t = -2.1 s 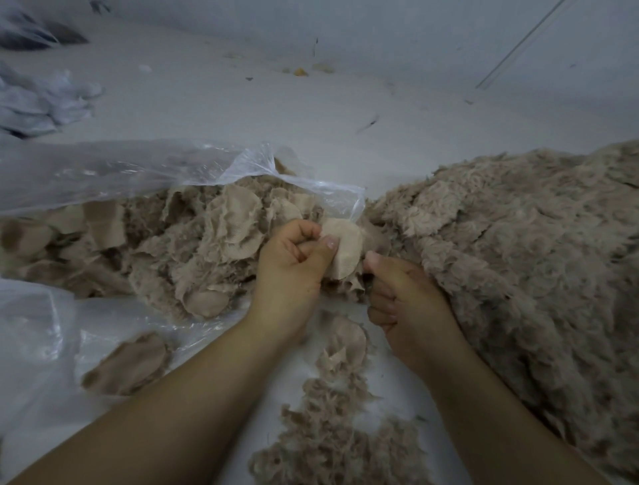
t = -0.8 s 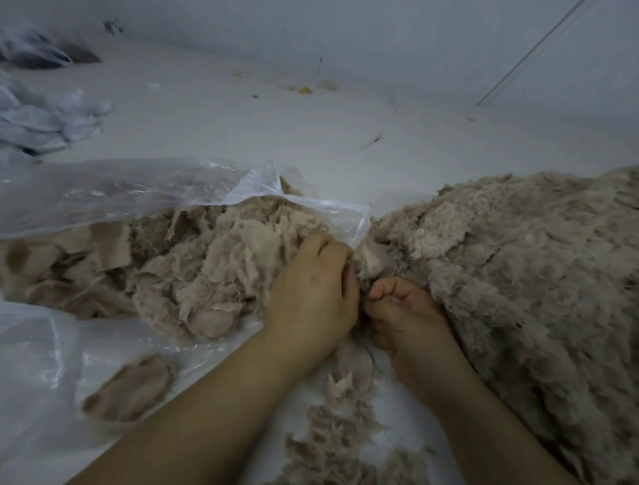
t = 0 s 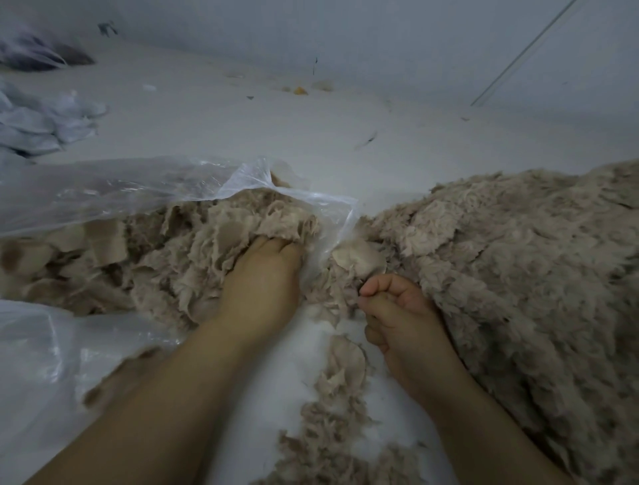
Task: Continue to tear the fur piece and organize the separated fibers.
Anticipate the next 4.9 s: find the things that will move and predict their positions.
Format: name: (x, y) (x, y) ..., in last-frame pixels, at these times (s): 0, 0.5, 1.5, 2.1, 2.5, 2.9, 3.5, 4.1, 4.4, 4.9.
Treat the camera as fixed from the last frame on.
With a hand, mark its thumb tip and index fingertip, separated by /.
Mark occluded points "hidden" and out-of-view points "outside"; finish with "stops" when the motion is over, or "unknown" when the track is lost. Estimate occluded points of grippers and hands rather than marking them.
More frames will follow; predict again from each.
oval beige fur piece: (357, 259) (357, 259) (357, 259) (357, 259) (359, 261) (358, 265) (363, 286) (371, 288) (362, 301) (350, 314)
left hand: (288, 274)/(292, 263) (292, 254)/(294, 259) (270, 259)/(285, 252) (339, 305)/(340, 322) (331, 282)/(354, 258) (345, 267)/(360, 260) (362, 277)/(352, 269) (338, 273)/(343, 281) (367, 281)/(367, 289) (357, 274)/(354, 284)
right hand: (359, 299)/(365, 297) (357, 300)/(363, 297) (355, 298)/(361, 298) (357, 297)/(349, 272) (368, 278)/(350, 271) (359, 283)/(338, 287) (378, 261)/(348, 294) (372, 275)/(350, 274) (339, 306)/(332, 305) (345, 290)/(333, 312)

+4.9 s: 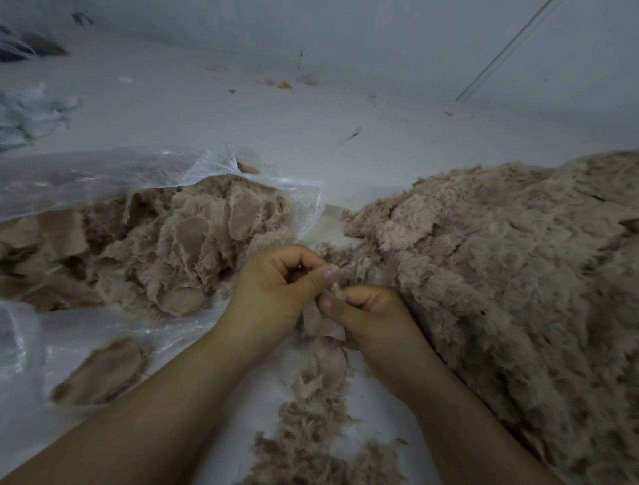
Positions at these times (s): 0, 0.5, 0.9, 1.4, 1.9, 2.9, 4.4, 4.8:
oval beige fur piece: (324, 312) (338, 291) (343, 289) (254, 213) (257, 219) stops
oval beige fur piece: hidden hidden hidden (318, 271) (330, 265) (345, 270) (355, 287) (360, 290)
left hand: (334, 271)/(333, 280) (345, 334)/(315, 343) (333, 285)/(343, 266) (263, 248)/(273, 228) (314, 271)/(318, 277) (331, 285)/(337, 295) (308, 295)/(325, 271) (346, 277)/(328, 292)
right hand: (323, 287)/(313, 309) (335, 273)/(333, 311) (350, 268)/(334, 296) (349, 270)/(321, 284) (343, 274)/(317, 281) (345, 265)/(359, 304) (351, 282)/(329, 284) (361, 273)/(351, 290)

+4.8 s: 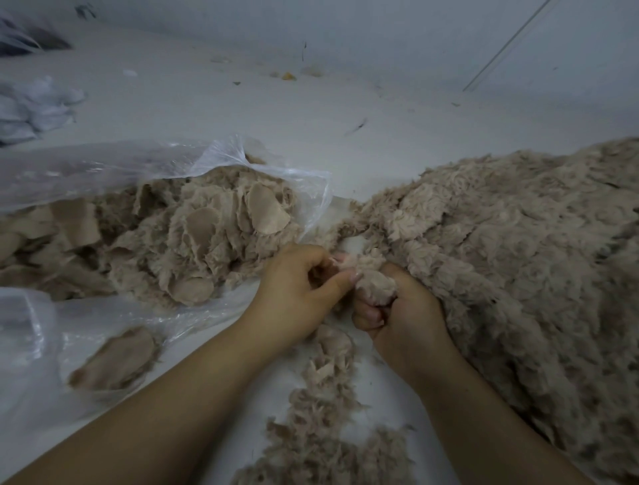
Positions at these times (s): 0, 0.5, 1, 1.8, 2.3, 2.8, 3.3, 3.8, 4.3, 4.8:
oval beige fur piece: (369, 279) (349, 257) (356, 282) (350, 297) (353, 288) (353, 285) (355, 275) (346, 276) (316, 247) hidden
left hand: (355, 267)/(337, 282) (318, 244)/(326, 263) (340, 258)/(352, 266) (337, 267)/(350, 254) (320, 242)/(321, 252) (360, 290)/(329, 282) (345, 288)/(337, 300) (327, 264)/(338, 246) (303, 237)/(310, 240) (253, 247)/(255, 260)
right hand: (370, 263)/(360, 279) (357, 266)/(367, 282) (357, 251)/(337, 268) (344, 268)/(331, 283) (353, 264)/(326, 265) (356, 260)/(332, 283) (362, 256)/(344, 275) (370, 245)/(353, 275) (355, 264)/(341, 283) (361, 260)/(336, 268)

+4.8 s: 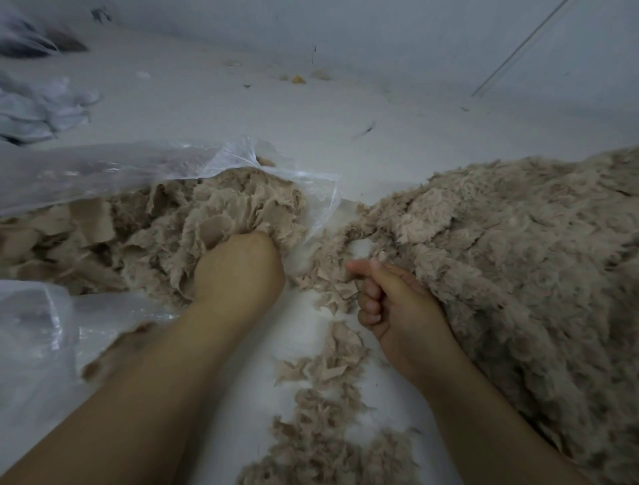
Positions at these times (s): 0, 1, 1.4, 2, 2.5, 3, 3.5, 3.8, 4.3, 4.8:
oval beige fur piece: (340, 353) (340, 353) (340, 353) (357, 315) (347, 304) (352, 315) (345, 312) (345, 313) (325, 322) (315, 296)
left hand: (261, 247)/(263, 260) (334, 283)/(349, 260) (327, 277)/(346, 259) (349, 281)/(339, 297) (360, 295)/(335, 311) (354, 352)/(344, 347) (358, 335)/(340, 361) (334, 386)/(334, 380) (336, 277)/(328, 297) (319, 263)/(319, 286)
right hand: (368, 262)/(343, 270) (366, 262)/(348, 260) (365, 264)/(348, 266) (350, 263)/(332, 292) (359, 272)/(380, 300) (361, 265)/(354, 284) (362, 263)/(349, 287) (358, 264)/(350, 287) (344, 274)/(339, 304) (355, 281)/(366, 290)

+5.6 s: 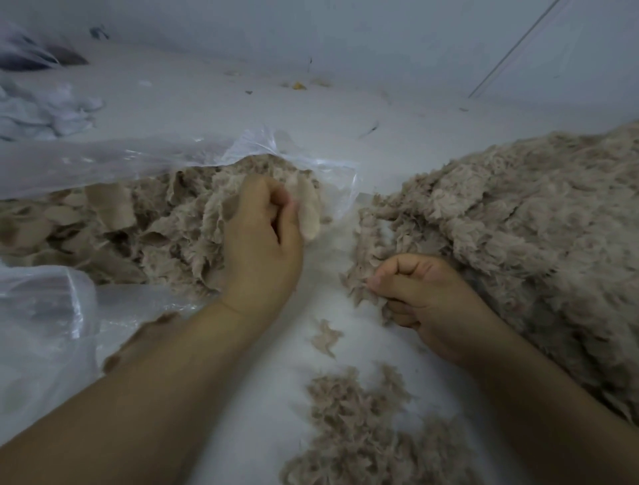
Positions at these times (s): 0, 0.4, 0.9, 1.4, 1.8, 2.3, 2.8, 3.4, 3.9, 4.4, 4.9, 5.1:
oval beige fur piece: hidden hidden hidden hidden hidden (370, 262) (367, 275) (374, 283) (369, 264) (376, 269) stops
left hand: (287, 201)/(286, 206) (269, 247)/(276, 243) (368, 295)/(368, 280) (374, 340)/(378, 346) (375, 282)/(370, 266) (343, 271)/(363, 273) (363, 281)/(365, 273) (358, 253)/(363, 259) (361, 260)/(367, 262) (347, 250)/(360, 253) (382, 260)/(371, 254) (366, 245)/(366, 263)
right hand: (364, 279)/(375, 290) (374, 272)/(376, 290) (384, 264)/(390, 270) (390, 260)/(393, 262) (390, 253)/(384, 237) (378, 261)/(374, 255) (375, 271)/(374, 275) (374, 276)/(378, 282) (381, 257)/(365, 246) (375, 247)/(359, 272) (369, 270)/(363, 273) (369, 269)/(368, 275)

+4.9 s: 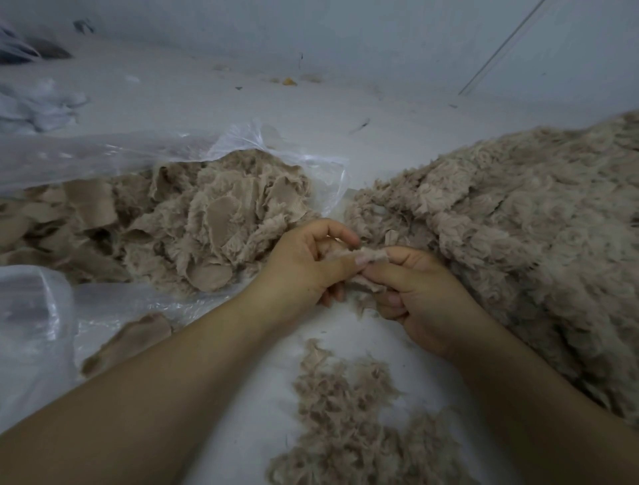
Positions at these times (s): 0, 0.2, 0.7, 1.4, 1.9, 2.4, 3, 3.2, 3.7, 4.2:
oval beige fur piece: (363, 266) (362, 268) (352, 267) (351, 292) (360, 279) (366, 276) (369, 277) (380, 274) (370, 274) (333, 214)
left hand: (369, 256)/(359, 250) (354, 240)/(353, 259) (349, 228)/(355, 259) (362, 232)/(343, 281) (341, 225)/(327, 269) (382, 250)/(362, 275) (375, 285)/(357, 286) (376, 318)/(363, 315) (365, 266)/(353, 255) (303, 219)/(319, 209)
right hand: (357, 266)/(351, 269) (357, 265)/(356, 270) (362, 261)/(354, 273) (353, 266)/(350, 285) (365, 254)/(371, 272) (369, 245)/(373, 267) (377, 238)/(368, 261) (381, 233)/(366, 261) (372, 237)/(368, 265) (366, 251)/(365, 272)

